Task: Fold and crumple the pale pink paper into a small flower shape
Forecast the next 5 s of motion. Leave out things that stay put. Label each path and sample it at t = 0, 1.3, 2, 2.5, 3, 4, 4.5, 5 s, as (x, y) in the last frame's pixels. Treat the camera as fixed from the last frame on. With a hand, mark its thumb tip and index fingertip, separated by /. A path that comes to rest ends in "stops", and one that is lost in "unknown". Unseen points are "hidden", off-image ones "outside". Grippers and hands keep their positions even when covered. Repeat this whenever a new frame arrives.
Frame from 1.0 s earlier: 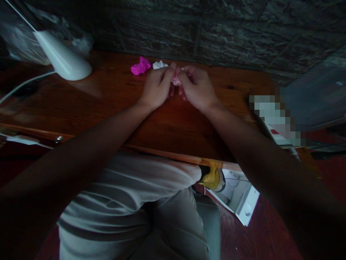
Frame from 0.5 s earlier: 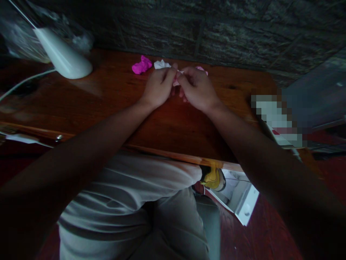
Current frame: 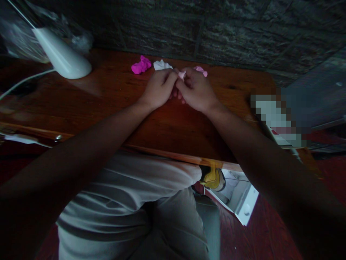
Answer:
left hand: (181, 69)/(177, 90) (183, 70)/(178, 91) (184, 70)/(178, 89) (184, 65)/(179, 88) (180, 58)/(174, 90) (178, 57)/(175, 91) (182, 65)/(175, 90) (185, 62)/(175, 88)
right hand: (168, 79)/(176, 87) (169, 82)/(175, 87) (170, 81)/(174, 86) (169, 80)/(172, 86) (169, 81)/(176, 97) stops

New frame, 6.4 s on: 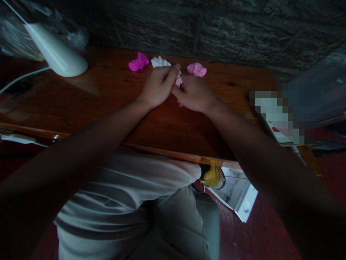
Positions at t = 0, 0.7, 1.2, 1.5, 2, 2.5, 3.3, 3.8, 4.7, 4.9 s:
pale pink paper: (179, 79) (178, 79) (171, 72) (174, 75) (174, 76) (172, 78) stops
left hand: (179, 65)/(174, 88) (181, 61)/(174, 83) (173, 42)/(172, 83) (177, 44)/(173, 83) (178, 44)/(175, 83) (175, 43)/(175, 85) (174, 55)/(176, 84) stops

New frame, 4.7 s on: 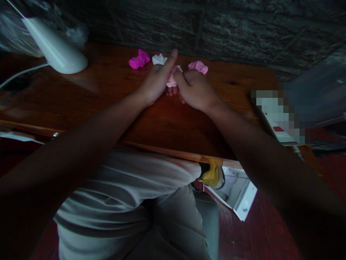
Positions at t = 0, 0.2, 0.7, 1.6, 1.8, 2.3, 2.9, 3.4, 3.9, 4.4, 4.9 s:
left hand: (177, 51)/(177, 84) (176, 50)/(177, 84) (176, 53)/(176, 85) (177, 61)/(179, 83) (177, 57)/(178, 84) stops

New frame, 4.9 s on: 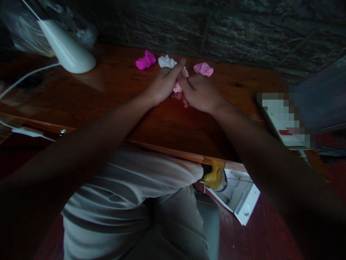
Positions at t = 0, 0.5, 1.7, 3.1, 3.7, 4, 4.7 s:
pale pink paper: (179, 82) (178, 82) (185, 67) (186, 69) (184, 66) stops
left hand: (184, 58)/(183, 89) (182, 56)/(182, 88) (190, 69)/(186, 87) (196, 80)/(187, 97) (195, 77)/(185, 92) (194, 78)/(188, 84) (188, 80)/(192, 78)
right hand: (176, 73)/(180, 98) (172, 75)/(178, 97) (194, 42)/(188, 85) (189, 47)/(188, 90) (185, 54)/(188, 87) (188, 63)/(190, 82) (188, 65)/(188, 85)

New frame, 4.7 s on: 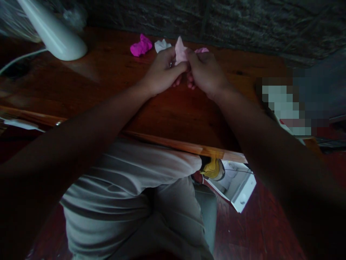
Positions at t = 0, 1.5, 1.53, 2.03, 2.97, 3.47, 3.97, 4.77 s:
pale pink paper: (181, 52) (181, 44) (182, 43) (186, 42) (180, 44) (179, 46) (178, 46) (174, 45)
left hand: (186, 68)/(189, 65) (185, 47)/(184, 64) (184, 45)/(184, 64) (178, 39)/(185, 61) (181, 47)/(180, 64) (180, 36)/(181, 67) (183, 43)/(181, 69) (178, 20)/(176, 68)
right hand: (186, 51)/(185, 72) (185, 39)/(185, 68) (185, 38)/(185, 68) (189, 43)/(186, 65) (184, 49)/(183, 68) (184, 49)/(183, 67) (187, 51)/(184, 67) (180, 46)/(179, 71)

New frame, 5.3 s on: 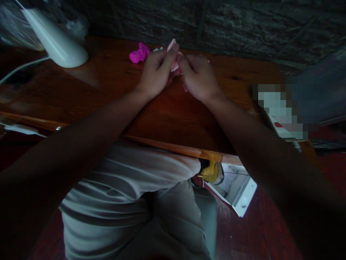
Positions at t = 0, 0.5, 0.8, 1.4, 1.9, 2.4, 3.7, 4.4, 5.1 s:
pale pink paper: (174, 56) (170, 61) (170, 61) (169, 61) (169, 61) (169, 61) (168, 56) stops
left hand: (181, 35)/(176, 73) (181, 37)/(175, 77) (180, 42)/(175, 77) (179, 39)/(174, 77) (179, 39)/(174, 77) (179, 38)/(173, 75) (178, 46)/(173, 73) (178, 49)/(175, 73) (178, 49)/(176, 72)
right hand: (178, 52)/(174, 75) (174, 60)/(175, 80) (175, 61)/(176, 81) (174, 61)/(176, 81) (175, 61)/(176, 80) (175, 62)/(175, 81) (162, 67)/(173, 84) (162, 69)/(172, 86) (161, 71)/(173, 86)

